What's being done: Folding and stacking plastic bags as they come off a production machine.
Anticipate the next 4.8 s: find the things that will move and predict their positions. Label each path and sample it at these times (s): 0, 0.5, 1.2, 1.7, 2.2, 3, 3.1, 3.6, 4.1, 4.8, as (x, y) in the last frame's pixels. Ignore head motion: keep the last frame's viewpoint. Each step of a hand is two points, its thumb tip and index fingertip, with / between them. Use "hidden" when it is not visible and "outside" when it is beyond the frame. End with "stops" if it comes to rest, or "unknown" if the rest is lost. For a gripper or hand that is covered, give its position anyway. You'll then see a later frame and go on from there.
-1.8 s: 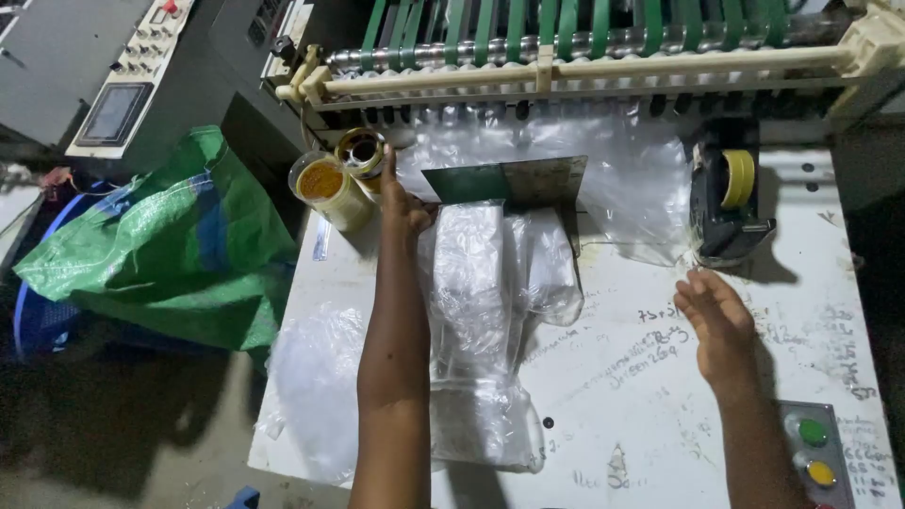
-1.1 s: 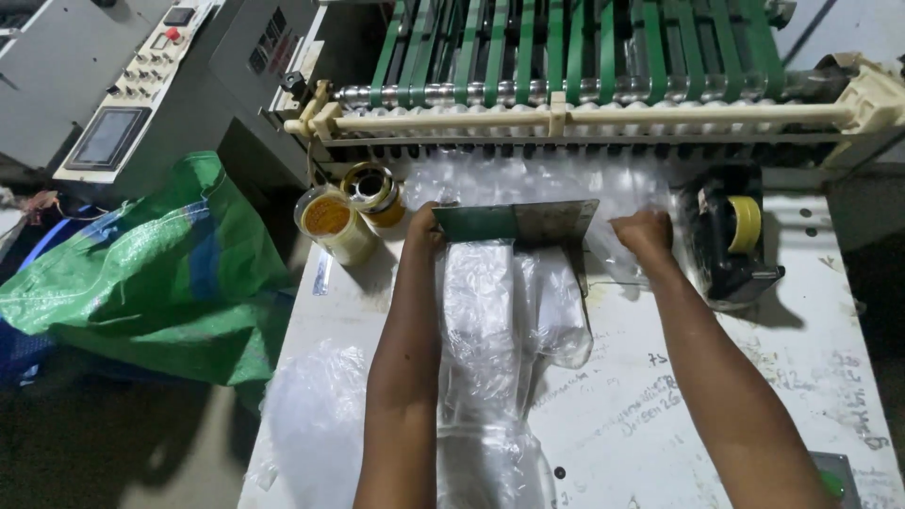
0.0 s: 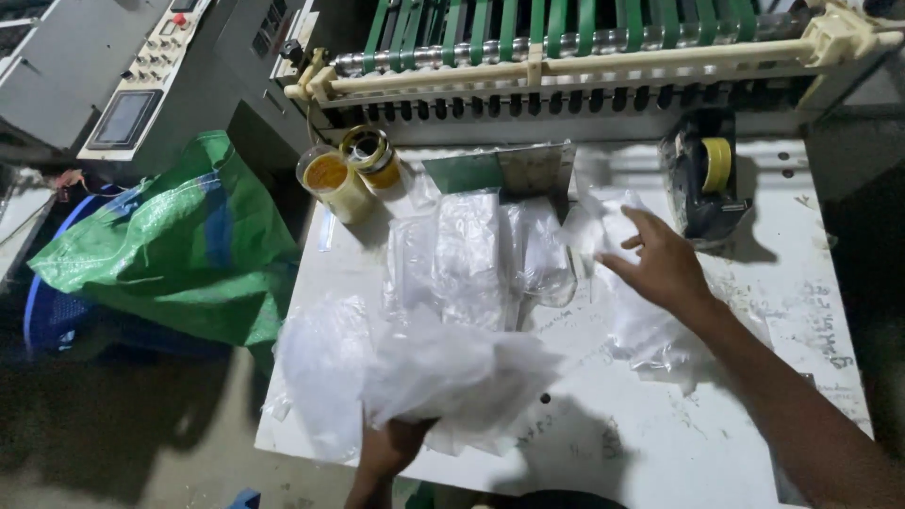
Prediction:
bunch of clear plastic bags: (460, 379) (569, 410) (630, 335) (611, 400) (602, 392) (612, 419) (625, 417) (618, 432) (707, 460) (694, 452)
single clear plastic bag: hidden hidden hidden hidden hidden (326, 379) (326, 379) (359, 368) (612, 427) (595, 427)
left hand: (444, 410)/(435, 383) (570, 426)/(569, 372) (605, 381)/(583, 339) (585, 410)/(568, 383) (564, 394)/(522, 366) (493, 404)/(479, 378) (405, 398)/(395, 390) (385, 414)/(391, 410) (555, 364)/(605, 394) (575, 447)/(572, 446)
right hand: (597, 259)/(624, 206) (593, 366)/(589, 377) (615, 381)/(630, 350) (628, 449)/(653, 391) (612, 430)/(609, 396) (617, 430)/(619, 391) (630, 417)/(630, 386) (615, 453)/(618, 413) (707, 476)/(714, 439) (701, 461)/(697, 435)

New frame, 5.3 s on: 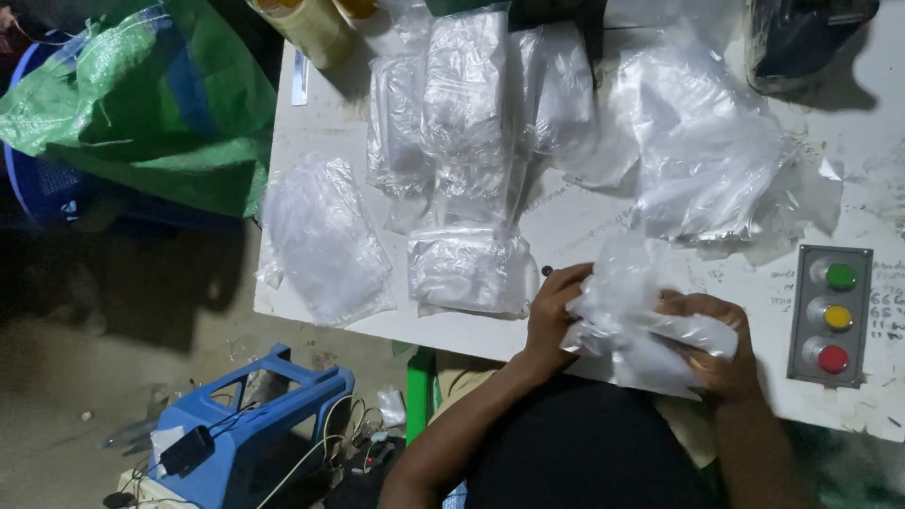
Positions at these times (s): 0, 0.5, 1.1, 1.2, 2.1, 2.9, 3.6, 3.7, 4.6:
bunch of clear plastic bags: (651, 328) (669, 293) (648, 234) (652, 234) (632, 315) (610, 333) stops
bunch of clear plastic bags: (703, 148) (703, 148) (703, 148) (703, 148) (703, 148) (703, 148) (699, 198) (683, 187) (684, 219)
single clear plastic bag: (619, 290) (655, 292) (647, 234) (651, 234) (632, 314) (610, 333) stops
left hand: (606, 306)/(602, 284) (609, 285)/(604, 279) (647, 320)/(651, 316) (654, 313)/(661, 305) (611, 289)/(624, 249) (593, 205)/(581, 206) (654, 158)/(650, 174) (680, 163)/(650, 175) (674, 207)/(616, 207)
right hand: (654, 336)/(660, 307) (664, 292)/(681, 267) (663, 281)/(669, 291) (646, 308)/(650, 309) (744, 271)/(732, 249) (817, 103)/(800, 94) (706, 187)/(703, 154) (672, 185)/(734, 128) (680, 204)/(687, 207)

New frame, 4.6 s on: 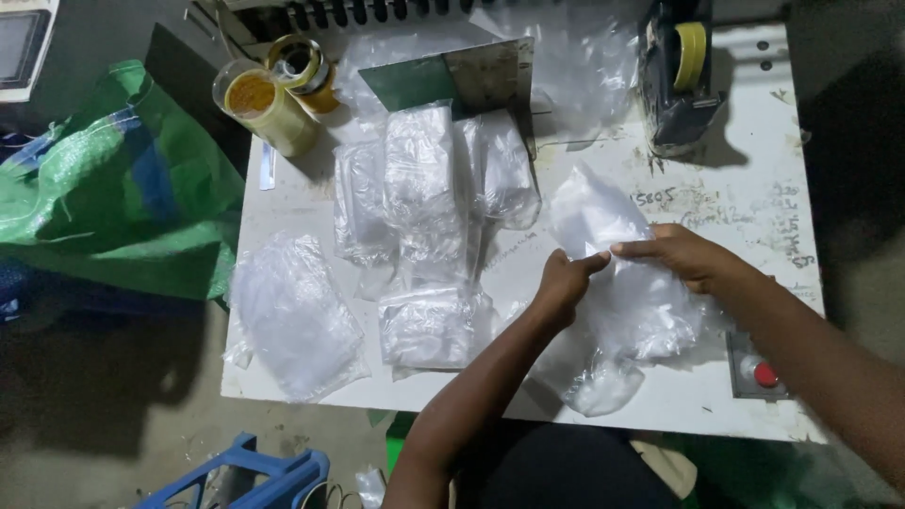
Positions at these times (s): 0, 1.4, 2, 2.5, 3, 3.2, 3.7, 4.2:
bunch of clear plastic bags: (622, 262) (620, 242) (588, 303) (576, 309) (624, 289) (768, 275) (647, 301) (682, 284)
single clear plastic bag: hidden hidden (287, 317) (280, 318) (413, 284) (604, 318) (615, 269) (598, 258)
left hand: (608, 252)/(562, 256) (586, 258)/(545, 254) (593, 292)/(588, 297) (308, 348)/(298, 361) (444, 317)/(453, 314) (577, 270)/(572, 288) (577, 260)/(577, 268) (555, 243)/(558, 249)
right hand: (614, 249)/(621, 251) (611, 264)/(624, 238) (606, 309)/(612, 272) (595, 331)/(600, 289) (653, 295)/(665, 269) (792, 293)/(789, 307) (691, 351)/(652, 299) (697, 305)/(693, 287)

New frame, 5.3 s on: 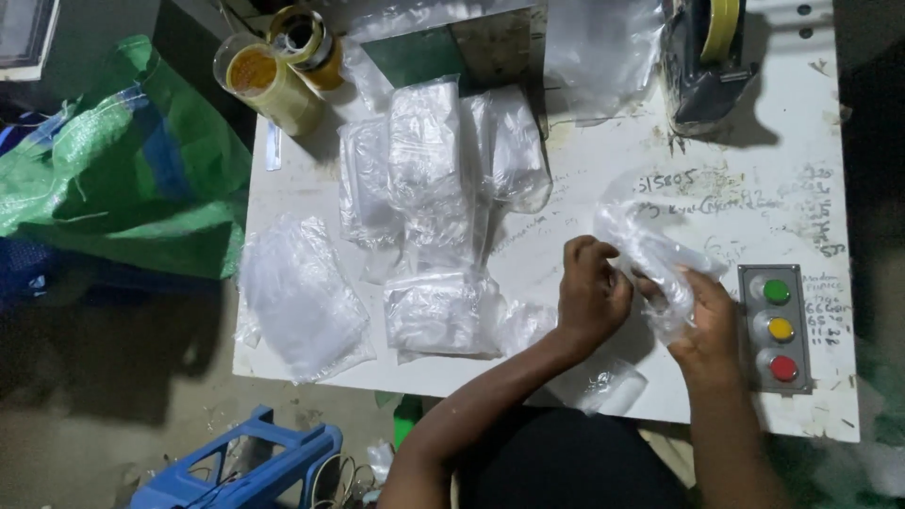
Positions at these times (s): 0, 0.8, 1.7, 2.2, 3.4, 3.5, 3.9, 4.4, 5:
bunch of clear plastic bags: (587, 375) (587, 375) (587, 375) (587, 375) (440, 305) (442, 302) (448, 316) stops
bunch of clear plastic bags: (651, 262) (630, 242) (465, 312) (441, 311) (436, 326) stops
single clear plastic bag: (643, 247) (630, 242) (453, 317) (430, 313) hidden hidden hidden hidden hidden
left hand: (613, 273)/(614, 255) (690, 311)/(690, 293) (537, 366)/(535, 325) (480, 310)/(462, 276) (432, 313)/(417, 279) (434, 312)/(418, 277) (439, 354)/(415, 326) (628, 343)/(602, 355) (612, 343)/(602, 348)
right hand: (663, 269)/(660, 265) (685, 274)/(679, 304) (545, 302)/(530, 294) (560, 299)/(555, 280) (446, 327)/(408, 295) (442, 324)/(407, 293) (523, 239)/(511, 228) (619, 178)/(615, 169) (616, 181)/(613, 174)

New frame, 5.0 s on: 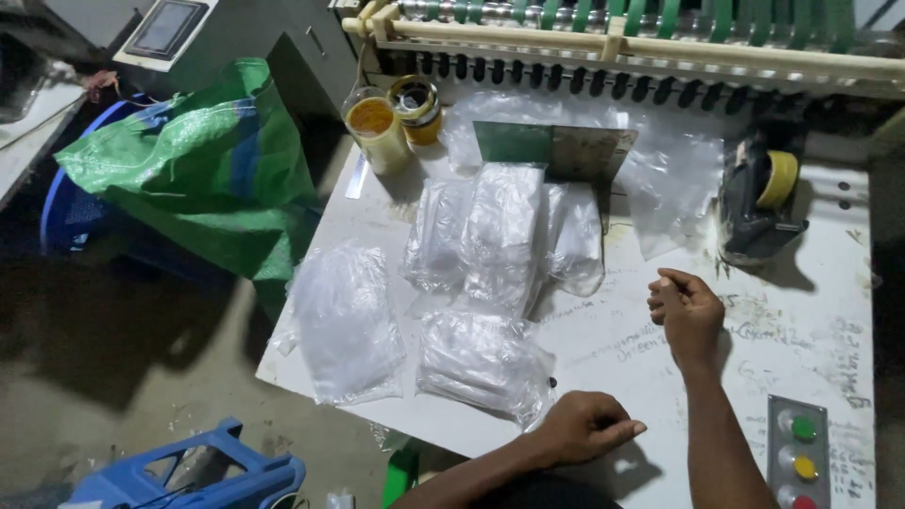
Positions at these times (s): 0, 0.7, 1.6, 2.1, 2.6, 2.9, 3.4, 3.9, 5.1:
bunch of clear plastic bags: (502, 113) (502, 113) (502, 113) (502, 113) (502, 113) (502, 113) (502, 113) (476, 105) (653, 388)
bunch of clear plastic bags: (672, 177) (672, 177) (672, 177) (672, 177) (672, 177) (672, 177) (672, 177) (667, 176) (695, 285)
left hand: (640, 428)/(626, 431) (438, 101)/(431, 150) (454, 95)/(486, 126) (459, 99)/(484, 133) (459, 104)/(481, 133) (455, 90)/(475, 139) (474, 67)/(493, 125) (482, 123)/(462, 118) (662, 383)/(641, 361)
right hand: (664, 281)/(661, 273) (721, 218)/(713, 224) (648, 260)/(628, 272) (626, 264)/(612, 273) (632, 259)/(619, 260) (695, 254)/(655, 261) (693, 149)/(709, 178) (680, 199)/(694, 182) (657, 383)/(665, 379)

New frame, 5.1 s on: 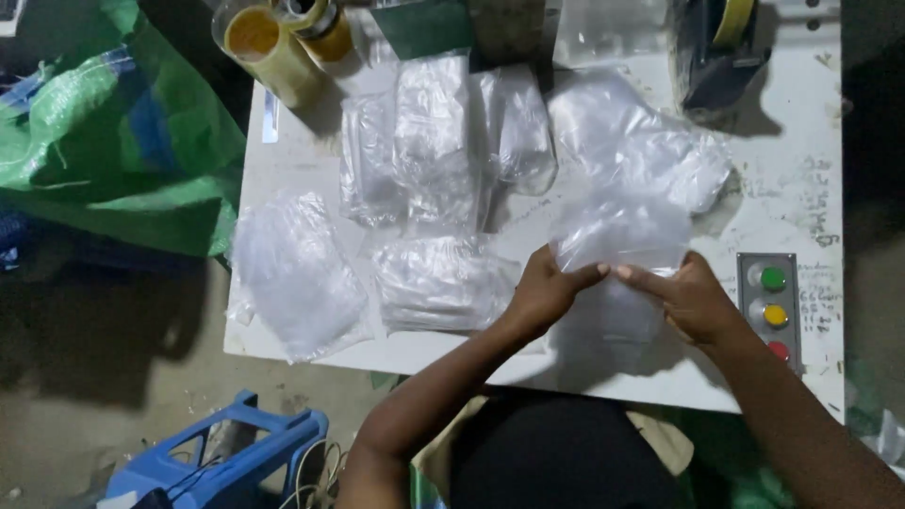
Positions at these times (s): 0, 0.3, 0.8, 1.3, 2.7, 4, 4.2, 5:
bunch of clear plastic bags: (618, 276) (616, 306) (593, 290) (590, 302) (761, 303) (613, 324) (645, 307) (610, 269)
single clear plastic bag: hidden hidden hidden (296, 274) (571, 301) (597, 305) (647, 289) (612, 268)
left hand: (623, 269)/(603, 251) (594, 316)/(593, 306) (565, 292)/(557, 258) (596, 308)/(592, 298) (556, 291)/(548, 311) (577, 302)/(584, 291) (583, 311)/(615, 286) (641, 328)/(646, 313)
right hand: (622, 269)/(630, 264) (619, 322)/(604, 309) (592, 364)/(595, 307) (602, 321)/(601, 300) (704, 325)/(720, 309) (628, 340)/(630, 310) (638, 329)/(633, 291) (662, 312)/(663, 282)

